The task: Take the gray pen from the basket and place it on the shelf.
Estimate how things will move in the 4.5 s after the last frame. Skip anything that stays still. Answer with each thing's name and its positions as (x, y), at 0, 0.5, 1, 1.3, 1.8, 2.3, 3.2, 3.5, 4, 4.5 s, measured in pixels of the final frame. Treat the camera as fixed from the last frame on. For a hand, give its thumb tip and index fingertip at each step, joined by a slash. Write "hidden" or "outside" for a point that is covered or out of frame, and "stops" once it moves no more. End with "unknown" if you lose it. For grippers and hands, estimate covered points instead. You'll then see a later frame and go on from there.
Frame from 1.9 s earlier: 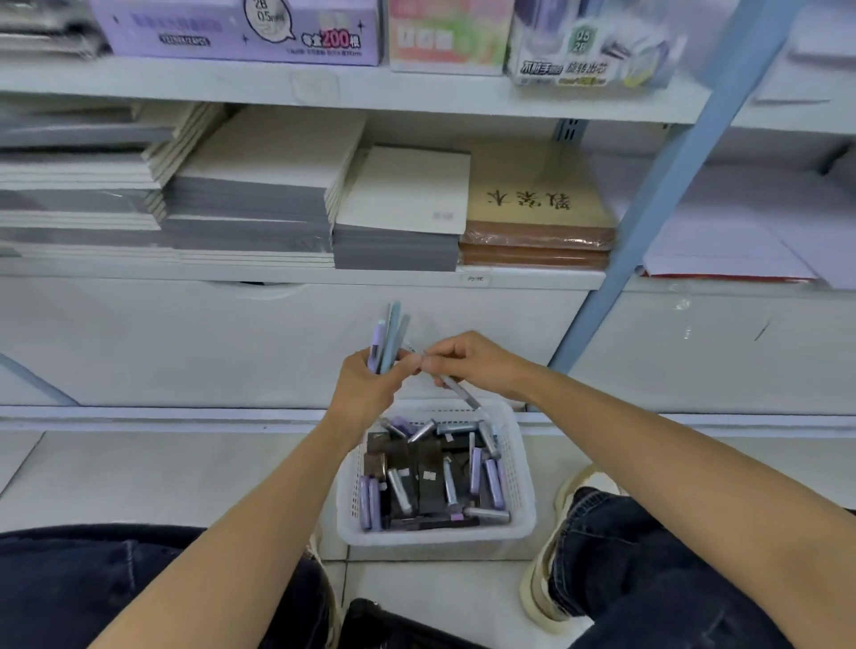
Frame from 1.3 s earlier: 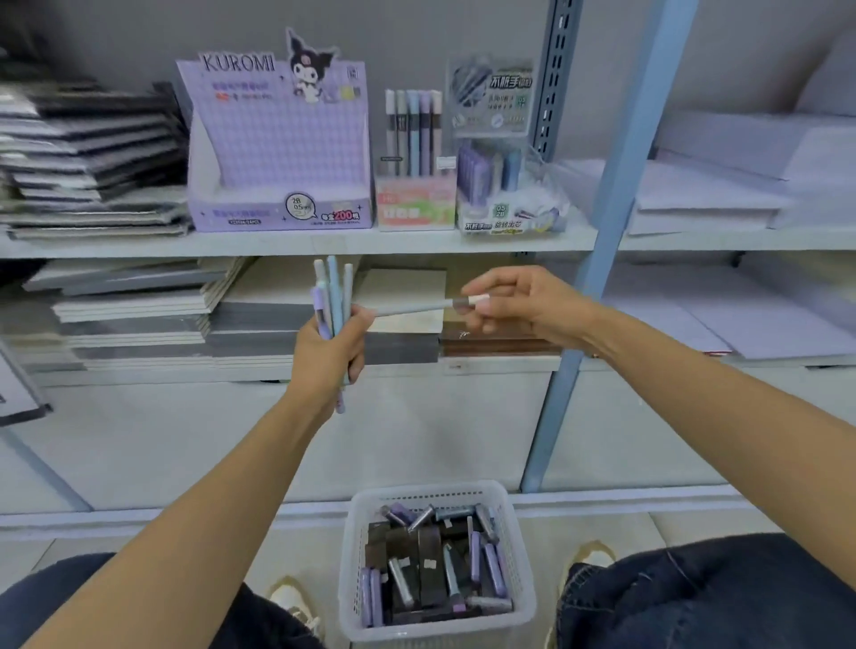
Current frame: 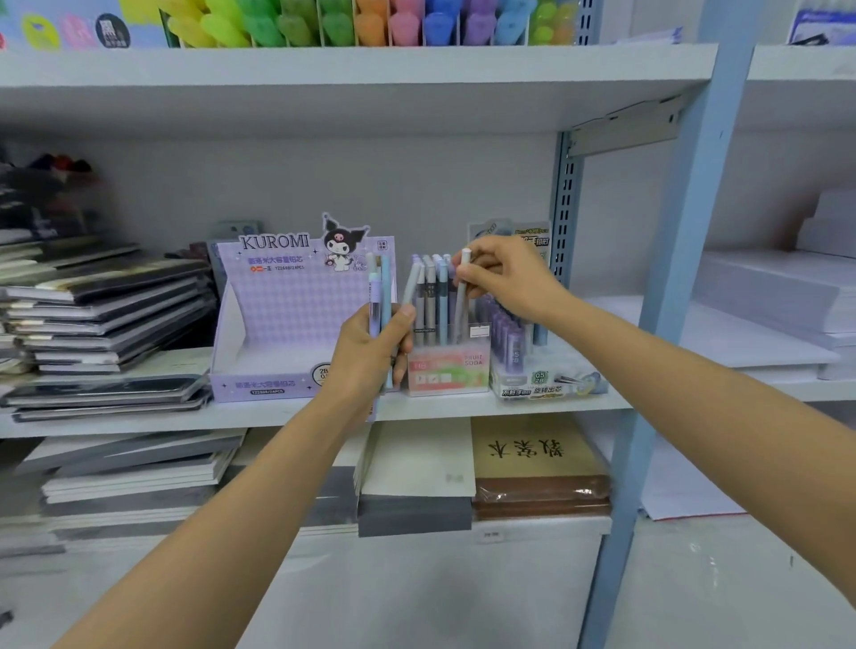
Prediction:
gray pen: (409, 292) (422, 293) (461, 282) (421, 303) (454, 322) (488, 263) (465, 298) hidden hidden hidden
light blue pen: (387, 294) (397, 298) (395, 296) (363, 285) (420, 281) (400, 282) (416, 288) (438, 293) (431, 309) (452, 380)
gray pen: hidden (383, 268) (378, 283) (344, 279) (403, 247) (376, 255) (387, 284) (411, 290) (345, 285) (402, 286)
purple pen: (374, 305) (384, 315) (373, 323) (352, 319) (401, 300) (370, 298) (375, 317) (395, 319) (344, 323) (387, 314)
left hand: (410, 304)/(408, 322) (422, 307)/(419, 326) (416, 306)/(418, 332) (396, 278)/(403, 305) (457, 293)/(448, 302) (402, 289)/(429, 291) (417, 306)/(431, 301) (436, 312)/(448, 315) (399, 289)/(401, 307) (443, 319)/(436, 339)
right hand: (459, 268)/(457, 260) (463, 247)/(457, 244) (500, 247)/(493, 251) (477, 327)/(463, 324) (473, 256)/(463, 250) (528, 196)/(523, 201) (466, 267)/(466, 264) (448, 249)/(438, 251) (473, 315)/(460, 310) (431, 296)/(418, 299)

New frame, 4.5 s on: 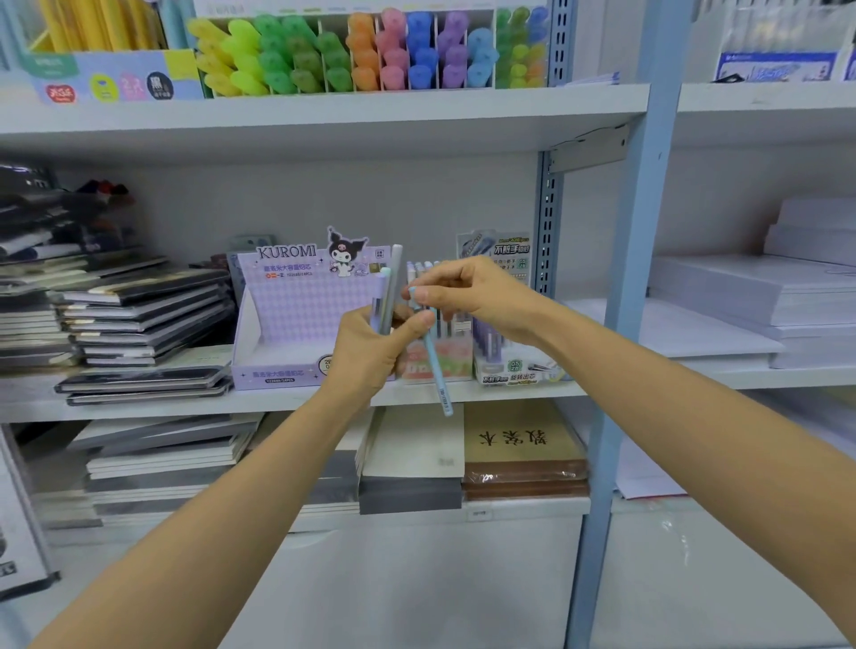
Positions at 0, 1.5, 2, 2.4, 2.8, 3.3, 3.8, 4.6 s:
light blue pen: (436, 365) (409, 304) (409, 299) stops
gray pen: (392, 285) (377, 292) (413, 293) (393, 288) (454, 338) (439, 286) (427, 298) hidden
mint green pen: hidden (370, 307) (385, 301) (315, 284) (394, 285) (376, 327) (383, 314) (421, 297)
purple pen: (380, 308) (360, 324) (373, 324) (314, 306) (379, 285) (363, 319) (368, 320) (374, 357)
left hand: (426, 312)/(420, 328) (384, 312)/(402, 334) (405, 304)/(425, 325) (361, 273)/(361, 288) (433, 296)/(432, 309) (377, 296)/(400, 309) (385, 310)/(403, 319) (392, 302)/(419, 322)
right hand: (415, 293)/(405, 296) (413, 277)/(413, 275) (426, 250)/(421, 253) (446, 308)/(441, 306) (416, 278)/(405, 283) (458, 229)/(455, 233) (427, 262)/(430, 255) (460, 248)/(455, 246)

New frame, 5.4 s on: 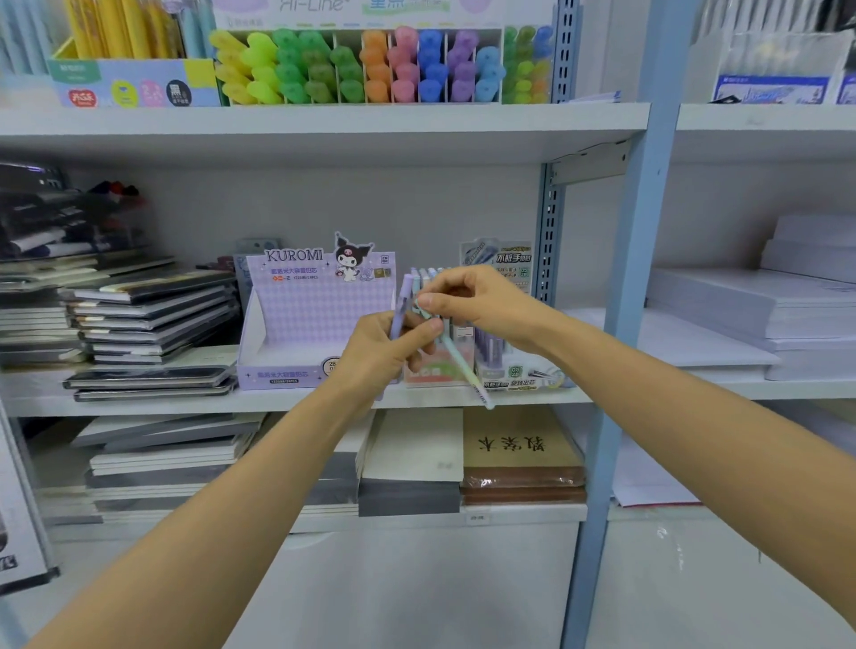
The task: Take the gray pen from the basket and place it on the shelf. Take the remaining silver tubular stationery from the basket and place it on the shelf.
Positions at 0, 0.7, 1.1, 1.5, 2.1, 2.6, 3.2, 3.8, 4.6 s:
mint green pen: (459, 359) (450, 306) (442, 308) (438, 307) (435, 300) stops
purple pen: (399, 316) (389, 337) (391, 334) (395, 331) (471, 273) (452, 297) (449, 305) (445, 299) (445, 299)
left hand: (436, 322)/(435, 337) (391, 310)/(405, 324) (396, 315)/(408, 327) (399, 312)/(414, 325) (434, 351)/(433, 306) (424, 364)/(431, 320) (423, 363)/(431, 320) (382, 596)/(404, 560) outside
right hand: (419, 301)/(415, 310) (468, 257)/(466, 259) (445, 267)/(447, 269) (437, 272)/(439, 266) (496, 230)/(491, 241) (459, 267)/(451, 272) (448, 279)/(447, 274) (415, 520)/(404, 527) outside

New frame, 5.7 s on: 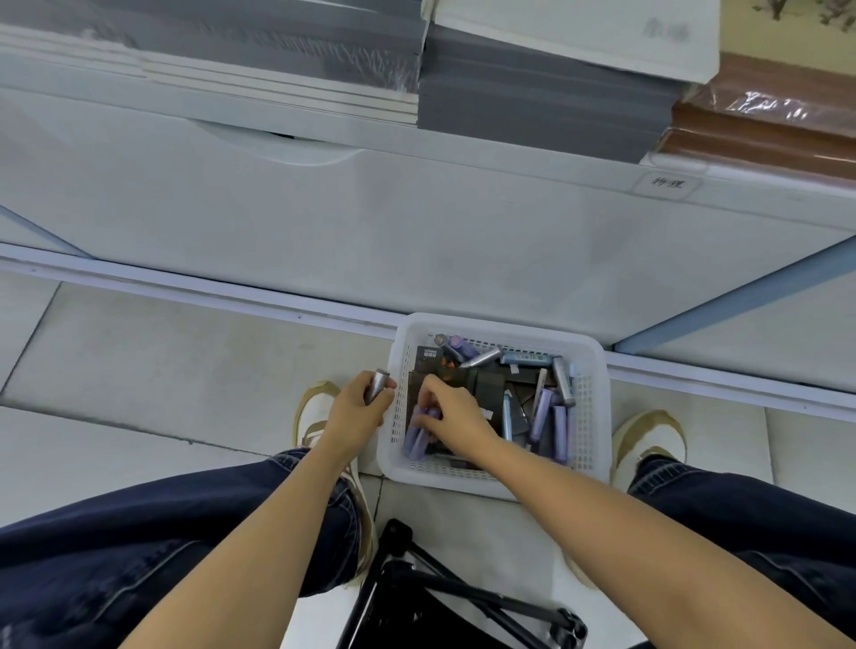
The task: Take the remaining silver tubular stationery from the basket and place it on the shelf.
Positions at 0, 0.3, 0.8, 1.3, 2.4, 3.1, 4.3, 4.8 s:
silver tube: (377, 387) (426, 359) (557, 236) hidden hidden hidden hidden hidden
purple tube: (425, 434) (448, 384) (574, 239) hidden hidden hidden hidden hidden
purple tube: (413, 431) (440, 362) (548, 224) hidden hidden hidden hidden hidden
left hand: (389, 387)/(391, 389) (461, 373)/(445, 356) (588, 209)/(592, 217) unknown
right hand: (415, 414)/(423, 407) (443, 353)/(455, 341) (614, 187)/(613, 156) unknown

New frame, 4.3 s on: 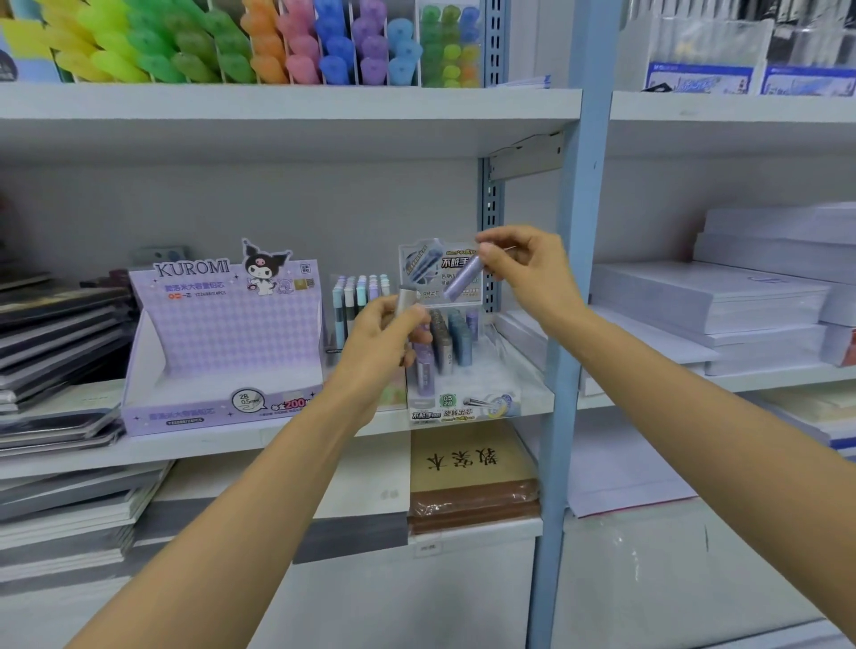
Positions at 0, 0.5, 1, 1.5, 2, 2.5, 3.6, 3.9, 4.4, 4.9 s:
silver tube: (405, 308) (408, 307) (407, 309) (417, 308) (420, 295) (421, 293) (482, 326) (479, 335) hidden hidden
purple tube: (465, 277) (478, 321) (474, 325) (468, 326) hidden hidden hidden hidden hidden hidden
left hand: (419, 304)/(421, 303) (416, 310)/(422, 308) (418, 321)/(413, 313) (419, 321)/(425, 315) (417, 311)/(418, 290) (427, 303)/(418, 299) (463, 401)/(444, 345) (466, 398)/(441, 344) (463, 394)/(431, 324) (431, 579)/(433, 560)
right hand: (483, 249)/(477, 240) (476, 304)/(473, 294) (471, 312)/(470, 302) (456, 273)/(446, 266) (437, 288)/(429, 300) (413, 292)/(409, 273) (480, 317)/(473, 303) (480, 321)/(472, 317) (482, 368)/(482, 375) (456, 553)/(451, 556)

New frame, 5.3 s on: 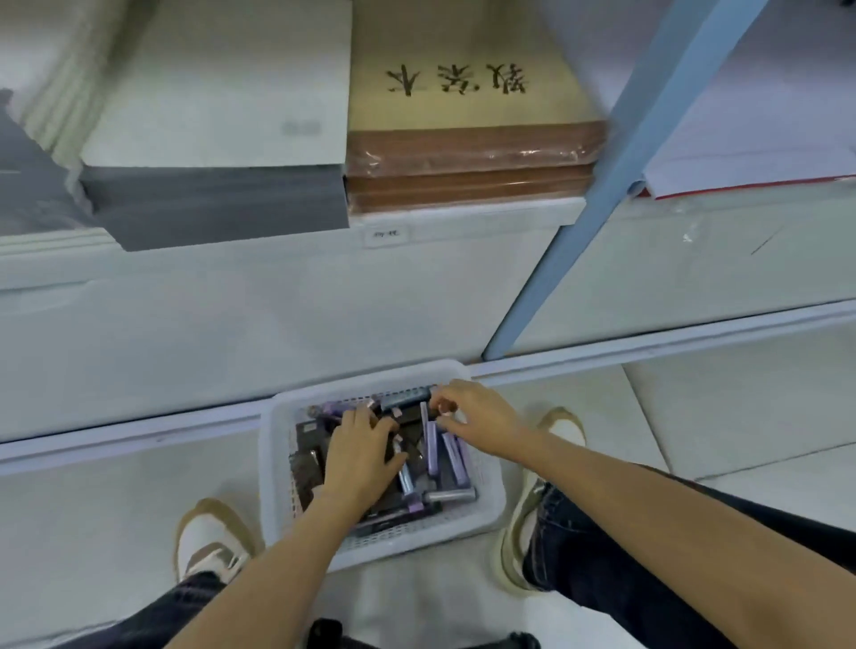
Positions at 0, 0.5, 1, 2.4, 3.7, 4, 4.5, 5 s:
light blue tube: (404, 471) (404, 471) (386, 437) (365, 464) hidden hidden hidden hidden
purple tube: (432, 448) (430, 470) (416, 460) hidden hidden hidden hidden hidden
silver tube: (449, 495) (449, 495) (449, 495) (386, 459) hidden hidden hidden hidden
purple tube: (455, 459) (455, 459) (455, 459) hidden hidden hidden outside outside
left hand: (405, 447)/(394, 421) (409, 483)/(397, 445) (388, 441)/(393, 427) (390, 476)/(385, 472) unknown
right hand: (438, 415)/(433, 404) (429, 450)/(426, 442) (421, 438)/(419, 429) (438, 467)/(436, 441) unknown

